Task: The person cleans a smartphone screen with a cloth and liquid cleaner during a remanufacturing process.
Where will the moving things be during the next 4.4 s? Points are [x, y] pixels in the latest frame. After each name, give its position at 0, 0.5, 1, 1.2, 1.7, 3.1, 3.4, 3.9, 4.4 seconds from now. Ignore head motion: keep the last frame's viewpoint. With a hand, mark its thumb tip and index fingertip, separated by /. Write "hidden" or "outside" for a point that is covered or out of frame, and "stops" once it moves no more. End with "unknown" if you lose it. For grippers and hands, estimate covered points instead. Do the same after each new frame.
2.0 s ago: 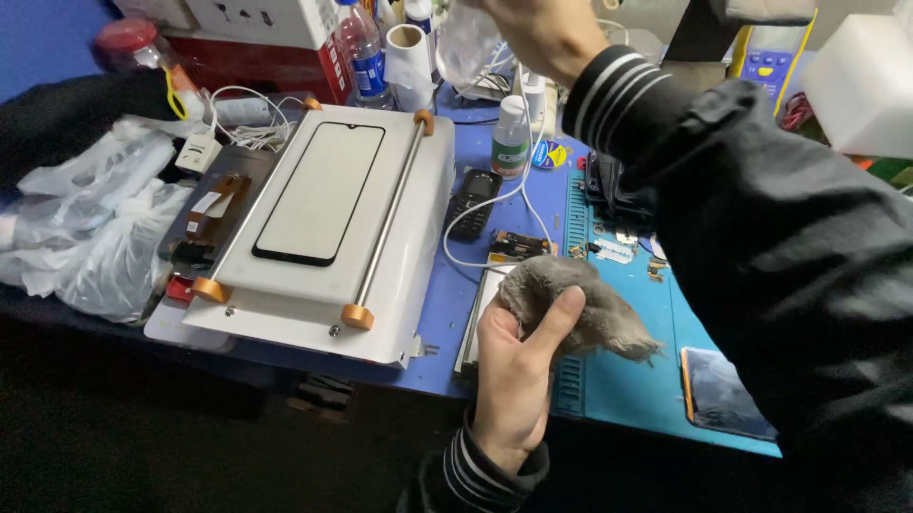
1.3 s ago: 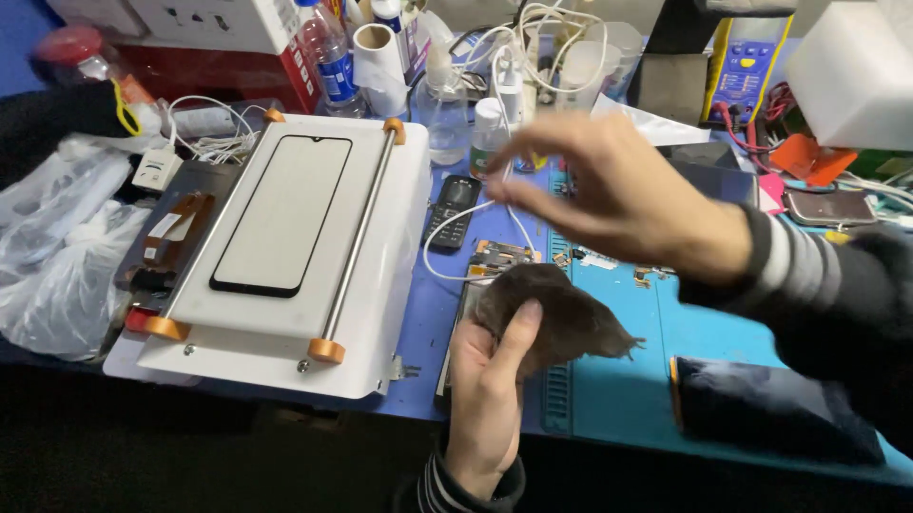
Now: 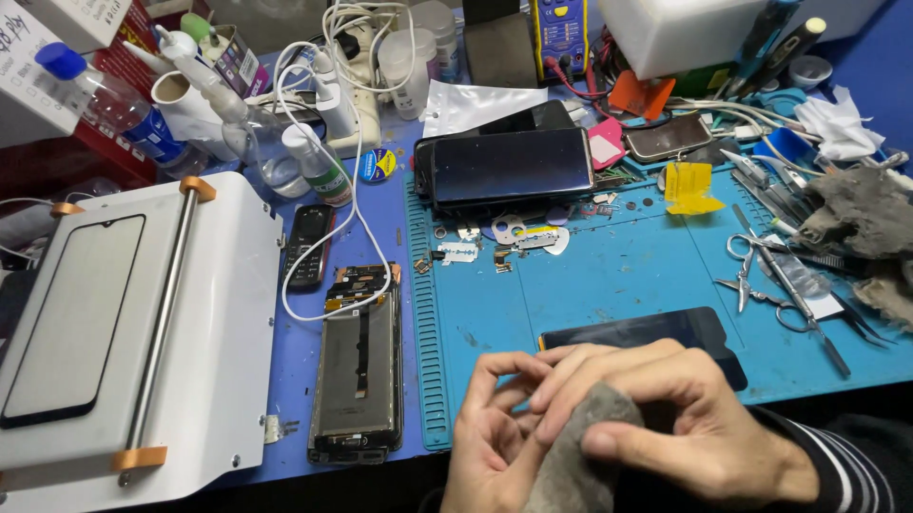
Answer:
gray cleaning cloth: [585, 449] [606, 450] [820, 340] [703, 349] [603, 366] [618, 345] [616, 344] [599, 348] [615, 343]
left hand: [574, 435]/[540, 370] [625, 459]/[628, 421] [662, 471]/[661, 430] [654, 461]/[668, 416] [659, 465]/[679, 421] [649, 459]/[670, 413] [656, 463]/[670, 418] [655, 460]/[673, 418] [652, 455]/[663, 412]
right hand: [594, 463]/[587, 469] [622, 474]/[593, 466] [776, 328]/[755, 332] [736, 383]/[704, 356] [655, 403]/[609, 365] [676, 380]/[605, 337] [669, 382]/[623, 349] [654, 386]/[616, 357] [668, 383]/[613, 346]

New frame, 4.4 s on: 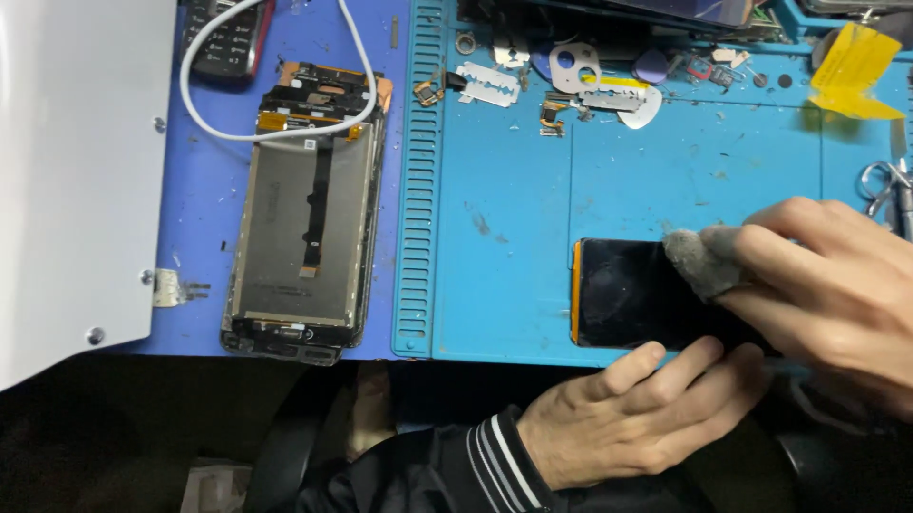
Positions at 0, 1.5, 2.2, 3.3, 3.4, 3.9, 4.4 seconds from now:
gray cleaning cloth: [705, 261] [610, 257] [602, 255] [611, 263] [630, 259] [617, 259] [608, 255]
left hand: [703, 406]/[741, 366] [699, 411]/[740, 375] [691, 411]/[731, 376] [692, 408]/[735, 375] [695, 408]/[733, 371] [688, 415]/[732, 381] [691, 416]/[731, 382]
right hand: [759, 331]/[705, 266] [686, 322]/[638, 275] [659, 310]/[631, 273] [685, 325]/[632, 273] [696, 324]/[647, 273] [682, 318]/[641, 274] [669, 309]/[634, 266]

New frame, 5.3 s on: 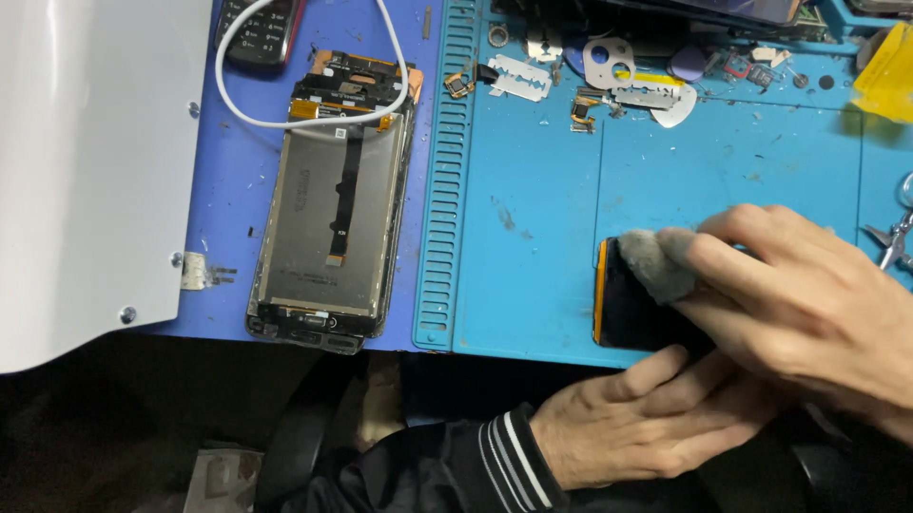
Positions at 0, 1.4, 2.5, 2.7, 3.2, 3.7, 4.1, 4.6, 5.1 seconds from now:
gray cleaning cloth: [656, 264] [633, 263] [694, 272] [665, 263] [685, 258] [723, 259] [800, 272] [787, 278] [733, 295]
right hand: [715, 329]/[683, 283] [701, 324]/[652, 271] [762, 345]/[703, 274] [734, 324]/[695, 271] [724, 344]/[703, 270] [762, 337]/[744, 269] [837, 343]/[812, 288] [828, 354]/[807, 282] [795, 367]/[738, 290]

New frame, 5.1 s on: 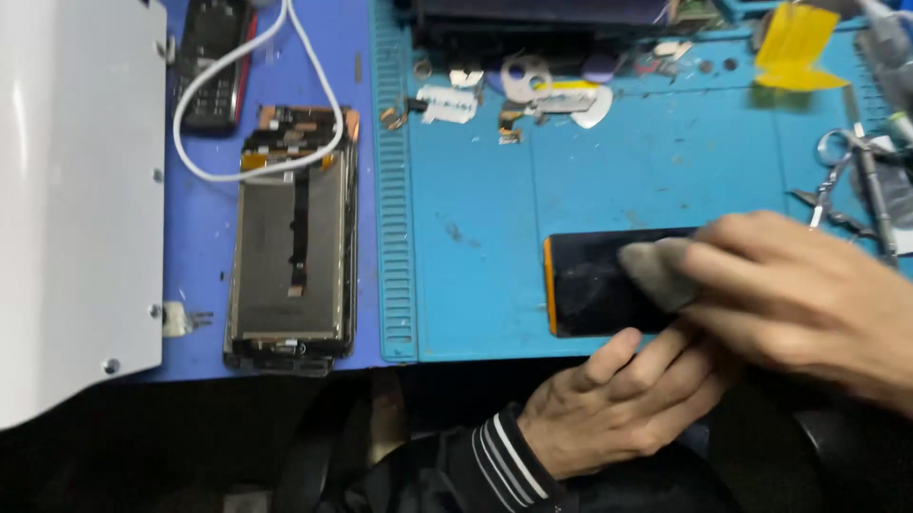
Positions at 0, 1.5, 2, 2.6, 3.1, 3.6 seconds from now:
gray cleaning cloth: [658, 271] [582, 320] [581, 283] [603, 314] [592, 314] [584, 286]
right hand: [726, 328]/[657, 264] [648, 395]/[625, 348] [629, 370]/[636, 324] [682, 369]/[636, 320] [671, 358]/[610, 307] [661, 347]/[600, 292]

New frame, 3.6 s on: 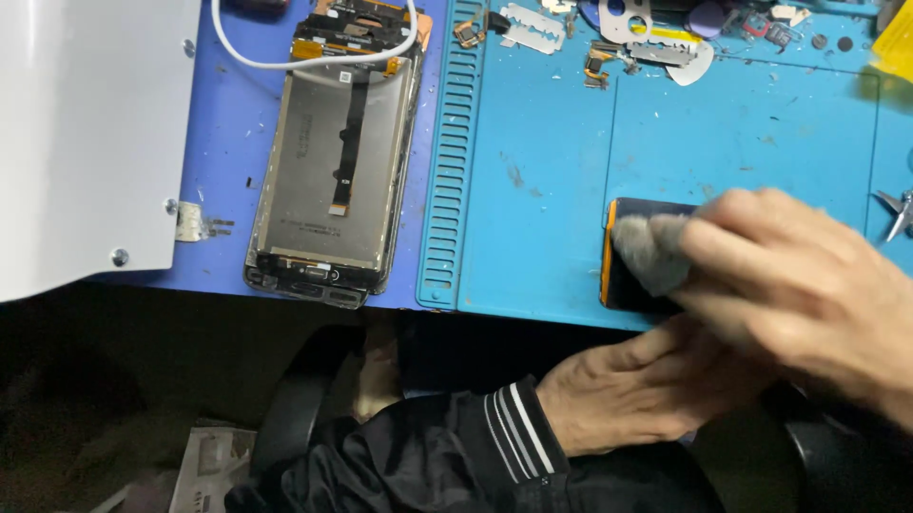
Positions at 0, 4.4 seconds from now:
gray cleaning cloth: [651, 251] [624, 228]
right hand: [727, 327]/[670, 259] [704, 296]/[662, 252]

